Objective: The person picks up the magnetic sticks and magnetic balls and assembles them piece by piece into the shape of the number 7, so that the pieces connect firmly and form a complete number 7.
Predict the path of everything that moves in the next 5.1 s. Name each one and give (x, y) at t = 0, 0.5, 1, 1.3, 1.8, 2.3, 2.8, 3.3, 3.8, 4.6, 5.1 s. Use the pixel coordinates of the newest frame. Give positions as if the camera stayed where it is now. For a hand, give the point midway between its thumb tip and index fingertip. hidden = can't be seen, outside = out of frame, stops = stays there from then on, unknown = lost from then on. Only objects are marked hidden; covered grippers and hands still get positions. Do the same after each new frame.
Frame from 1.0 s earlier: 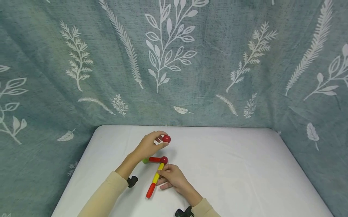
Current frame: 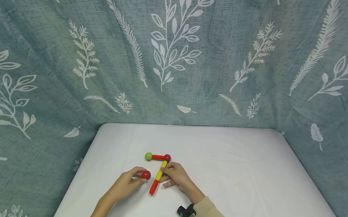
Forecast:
red magnetic ball: (146, 175) (143, 191) (146, 197) (147, 198) (147, 198) (148, 198) (147, 199) (147, 199) (148, 198) (173, 184) (180, 173)
magnetic stick and ball assembly: (164, 166) (164, 166) (164, 166) (164, 166) (164, 166) (164, 166) (164, 166) (164, 166) (164, 165) (182, 153) (186, 145)
left hand: (153, 173) (150, 188) (152, 195) (152, 195) (153, 196) (153, 196) (153, 168) (156, 153) (157, 153) (172, 143) (176, 137)

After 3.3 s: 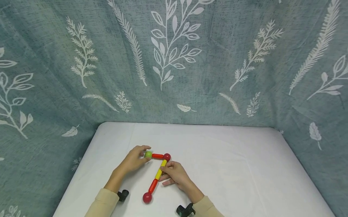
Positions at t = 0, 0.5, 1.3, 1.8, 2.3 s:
red magnetic ball: (147, 198) (148, 197) (173, 183) (180, 172) (179, 170)
magnetic stick and ball assembly: (164, 164) (164, 164) (182, 152) (186, 144) (186, 144)
left hand: (156, 152) (157, 152) (172, 142) (176, 136) (177, 135)
right hand: (166, 165) (167, 165) (184, 153) (189, 146) (190, 145)

